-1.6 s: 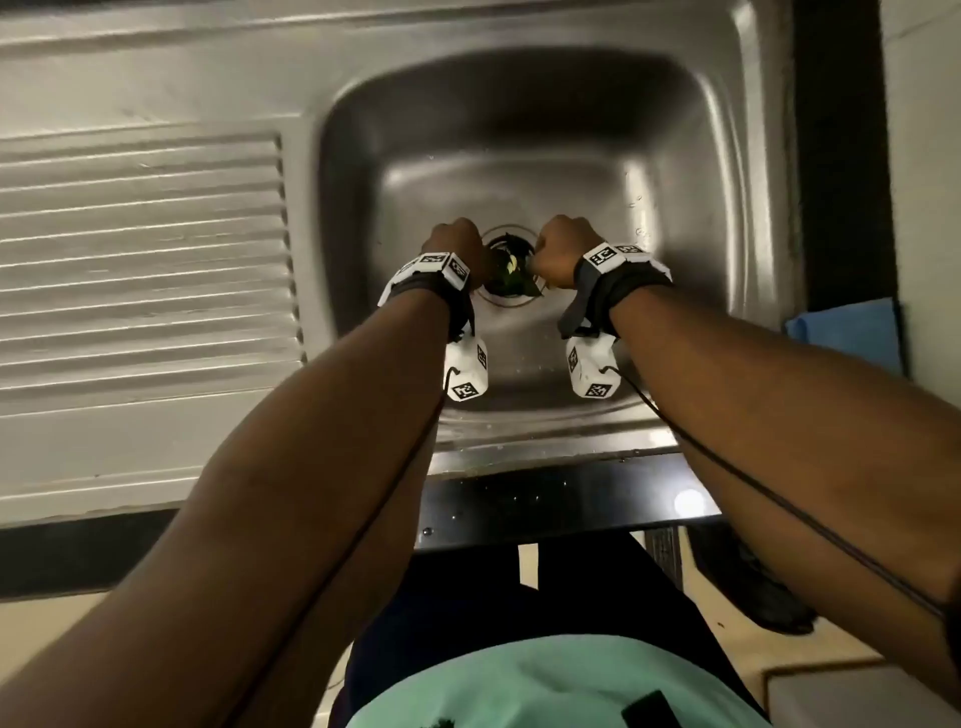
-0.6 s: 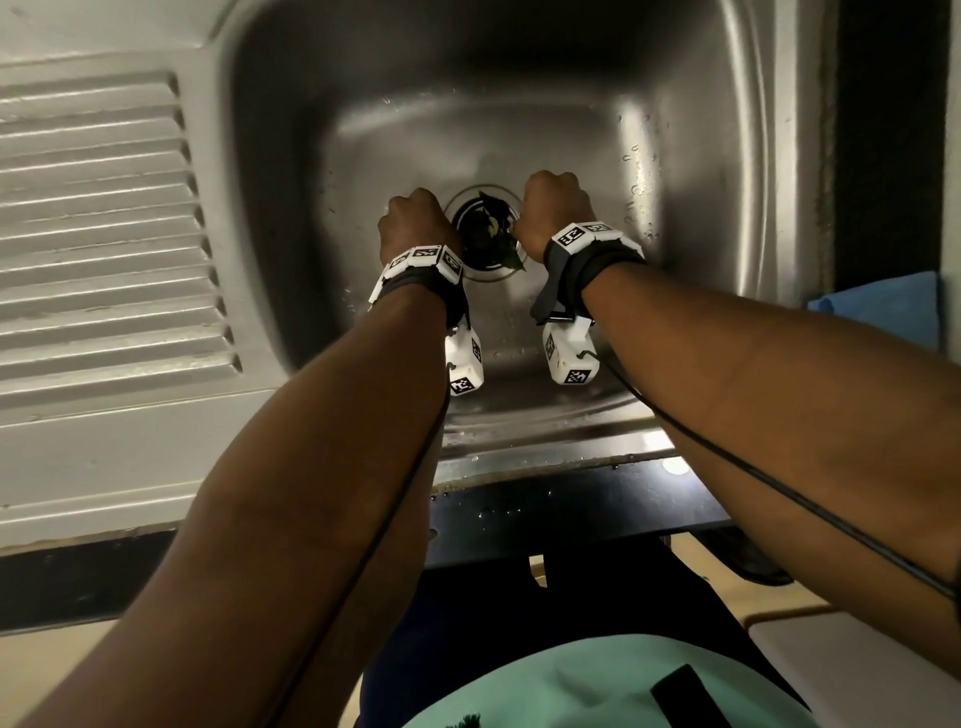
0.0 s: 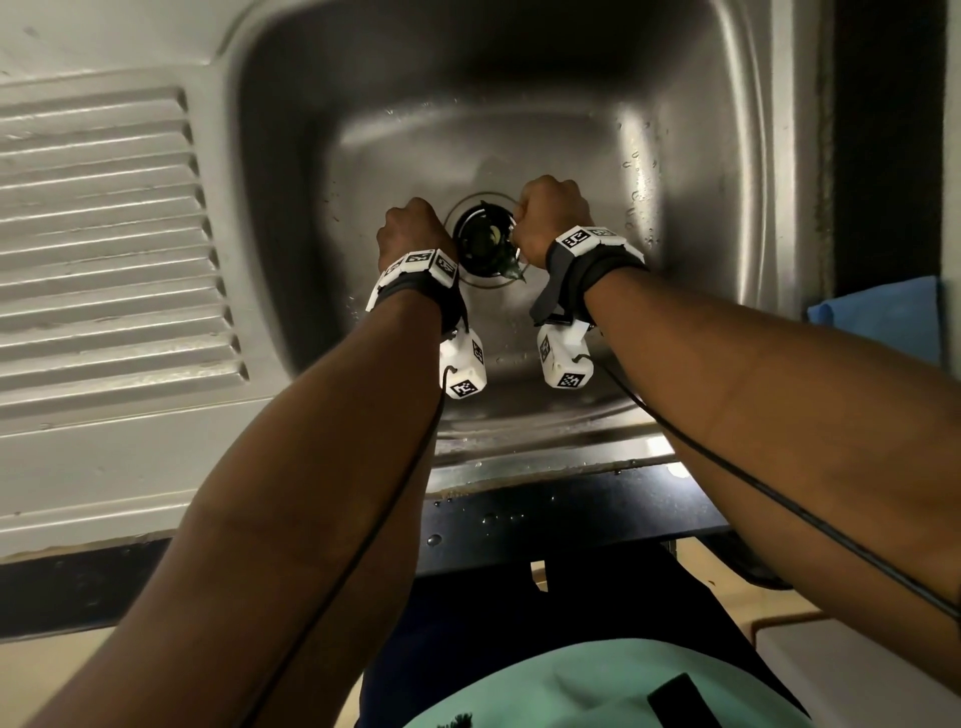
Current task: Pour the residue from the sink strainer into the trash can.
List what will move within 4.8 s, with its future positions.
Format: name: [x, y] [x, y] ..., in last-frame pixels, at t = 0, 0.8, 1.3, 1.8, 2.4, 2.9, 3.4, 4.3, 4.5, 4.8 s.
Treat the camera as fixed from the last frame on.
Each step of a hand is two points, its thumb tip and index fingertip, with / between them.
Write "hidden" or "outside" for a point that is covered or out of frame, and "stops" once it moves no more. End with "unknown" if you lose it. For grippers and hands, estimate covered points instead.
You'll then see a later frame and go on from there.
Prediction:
round metal sink strainer: [486, 239] [492, 239] [486, 201] [399, 266] [137, 514] outside [141, 650] [244, 547] stops
green leaves and food scraps: [488, 239] [499, 237] [492, 200] [404, 265] [144, 514] outside [140, 652] [244, 549] stops
left hand: [440, 239]/[418, 221] [448, 224]/[456, 216] [436, 196]/[450, 187] [360, 305]/[366, 281] [146, 568]/[122, 526] outside [164, 669]/[128, 649] [265, 559]/[235, 554] [259, 565]/[229, 559] [259, 566]/[228, 561]
right hand: [524, 227]/[526, 216] [526, 225]/[527, 230] [530, 182]/[526, 191] [459, 230]/[441, 241] [155, 471]/[143, 484] outside [128, 643]/[132, 629] [257, 546]/[248, 532] [255, 542]/[245, 533] [253, 530]/[246, 525]

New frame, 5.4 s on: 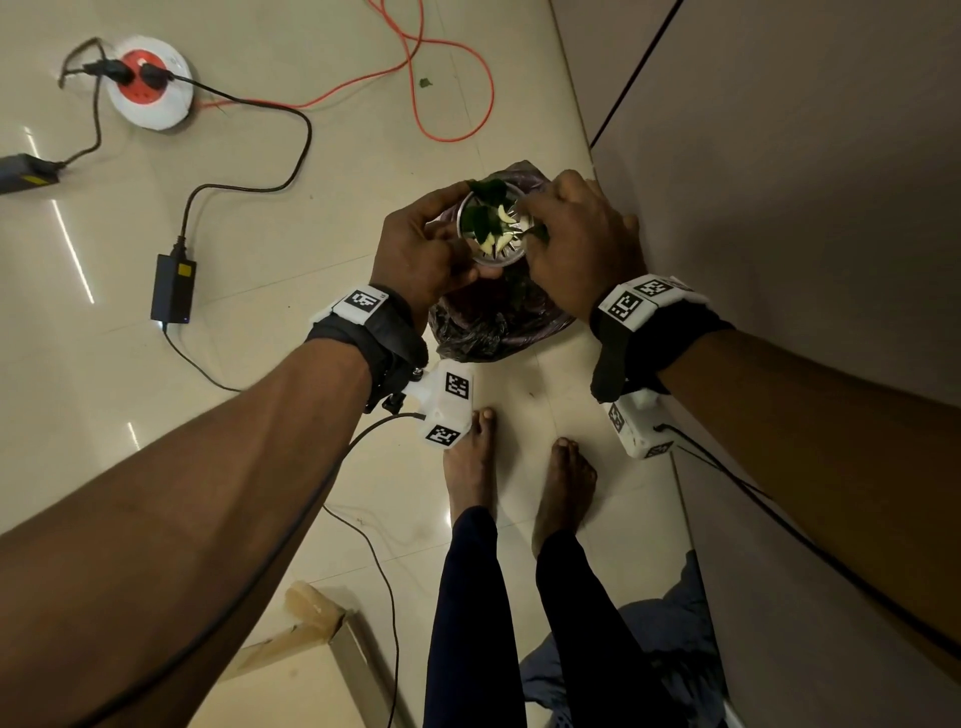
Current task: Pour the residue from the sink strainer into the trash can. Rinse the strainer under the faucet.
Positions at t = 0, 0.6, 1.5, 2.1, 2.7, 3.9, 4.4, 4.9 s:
round metal sink strainer: [495, 222] [495, 229] [489, 226] [497, 233] [492, 230] [501, 220] [500, 218] [587, 199]
green leaves and food scraps: [490, 219] [491, 240] [484, 237] [487, 257] hidden hidden [519, 294] [519, 294]
left hand: [467, 258]/[474, 195] [470, 265]/[480, 199] [462, 267]/[469, 199] [472, 267]/[485, 207] [460, 259]/[476, 205] [466, 248]/[485, 194] [470, 248]/[479, 193] [529, 235]/[567, 147]
right hand: [532, 239]/[521, 208] [517, 236]/[524, 228] [515, 251]/[520, 241] [497, 261]/[481, 244] [505, 221]/[509, 217] [507, 259]/[499, 220] [538, 247]/[542, 239] [656, 198]/[622, 157]

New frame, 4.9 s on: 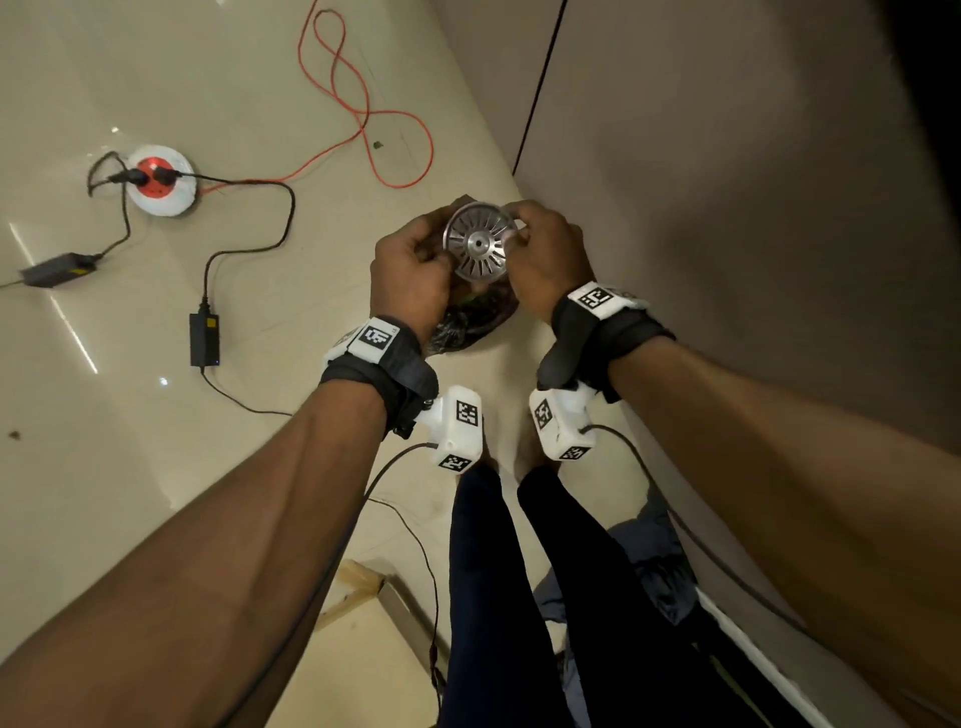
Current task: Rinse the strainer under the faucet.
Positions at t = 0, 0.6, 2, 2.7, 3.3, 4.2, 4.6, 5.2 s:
round metal sink strainer: [480, 242] outside hidden outside outside outside outside outside
left hand: [453, 266]/[463, 220] [726, 7]/outside unknown
right hand: [515, 236]/[497, 216] outside unknown

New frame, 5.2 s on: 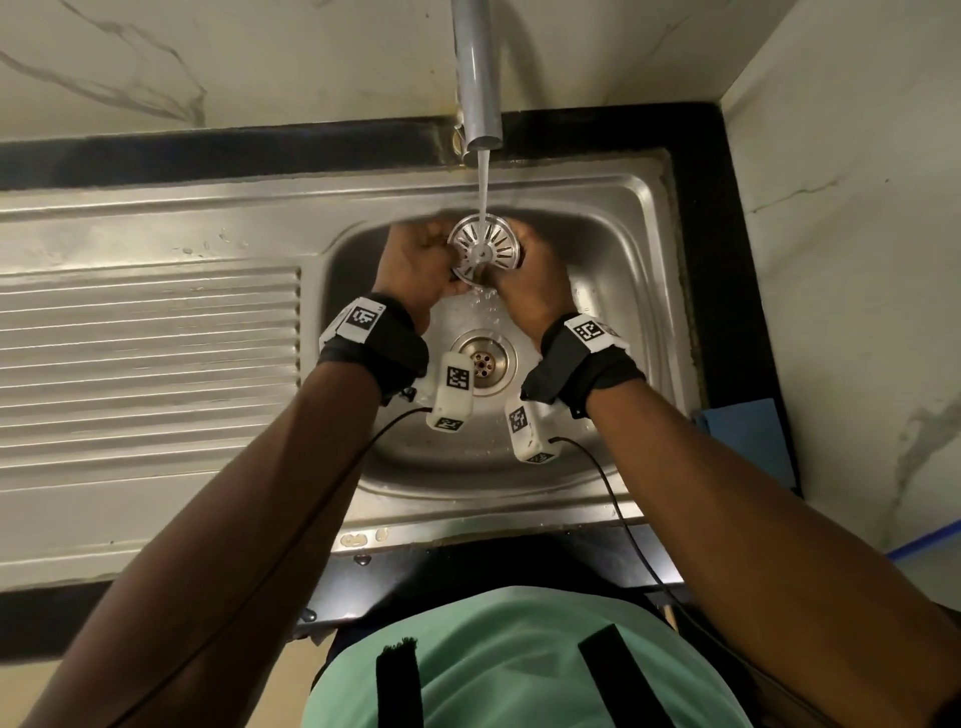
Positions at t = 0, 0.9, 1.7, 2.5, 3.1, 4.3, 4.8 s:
left hand: [461, 265]/[479, 243] [459, 248]/[471, 233] [469, 274]/[463, 257] [469, 273]/[465, 259] [479, 267]/[476, 246] [468, 238]/[458, 233] [460, 228]/[476, 225]
right hand: [474, 269]/[491, 230] [476, 253]/[485, 218] [449, 238]/[462, 236] [458, 229]/[461, 231] [455, 230]/[460, 226] [507, 220]/[489, 220] [479, 264]/[489, 212]

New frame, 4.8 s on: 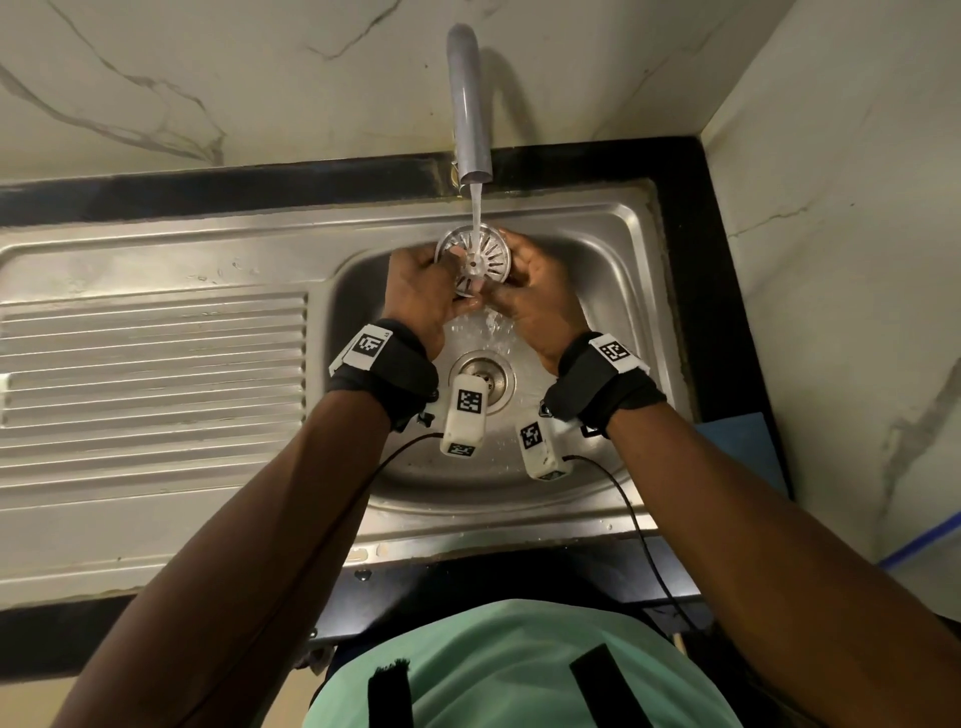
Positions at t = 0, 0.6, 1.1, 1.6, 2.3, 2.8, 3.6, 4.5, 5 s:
round metal sink strainer: [475, 260] [487, 256] [484, 270] [476, 283] [492, 275] [484, 276] [481, 273] [470, 268] [488, 266]
left hand: [457, 254]/[472, 250] [458, 232]/[483, 251] [464, 245]/[482, 259] [468, 269]/[460, 262] [484, 266]/[501, 262] [479, 282]/[486, 273] [483, 278]/[484, 267] [446, 264]/[456, 252] [458, 259]/[477, 252]
right hand: [475, 286]/[484, 239] [461, 244]/[492, 250] [502, 245]/[500, 277] [491, 267]/[480, 249] [495, 226]/[488, 238] [481, 242]/[469, 247] [482, 233]/[463, 249] [504, 258]/[487, 247] [470, 274]/[499, 232]

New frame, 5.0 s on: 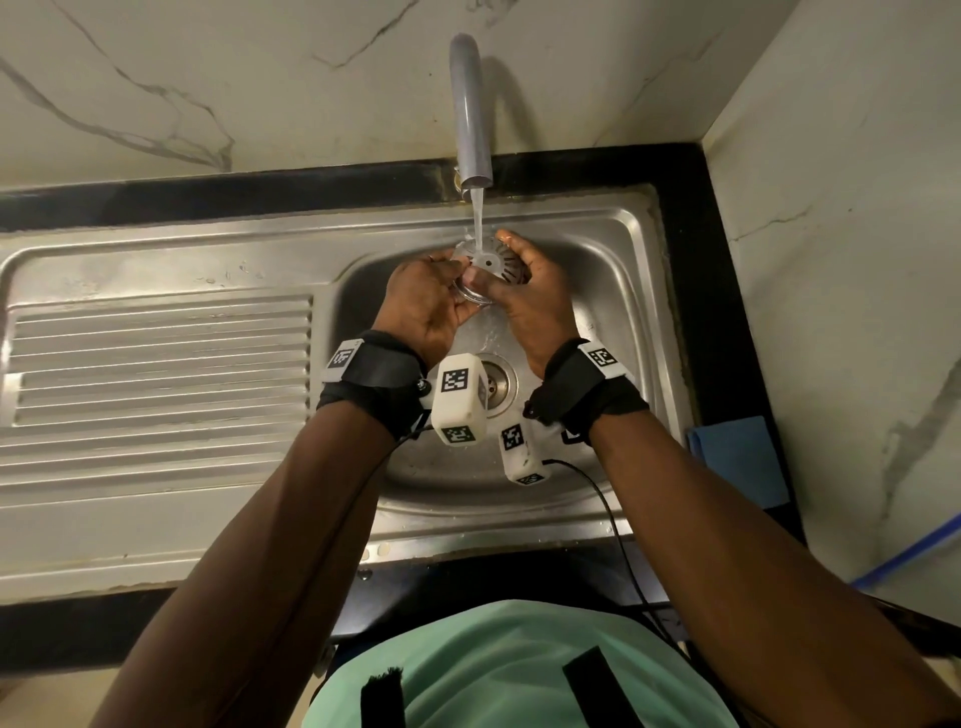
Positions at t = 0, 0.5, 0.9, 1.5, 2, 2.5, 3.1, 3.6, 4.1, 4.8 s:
round metal sink strainer: [490, 270] [482, 271] [482, 274] [479, 278] [479, 266] [476, 271] [479, 275] [497, 299] [483, 347] [484, 380]
left hand: [460, 263]/[479, 256] [454, 256]/[477, 251] [452, 259]/[466, 251] [446, 263]/[468, 248] [438, 221]/[460, 219] [449, 211]/[465, 188] [464, 208]/[479, 198] [464, 258]/[477, 250] [450, 358]/[461, 351] [460, 386]/[459, 380]
right hand: [471, 278]/[501, 237] [496, 222]/[494, 252] [518, 260]/[490, 274] [495, 291]/[485, 285] [485, 272]/[488, 263] [485, 281]/[482, 269] [488, 280]/[485, 267] [503, 299]/[492, 292] [489, 341]/[487, 338] [514, 357]/[519, 355]

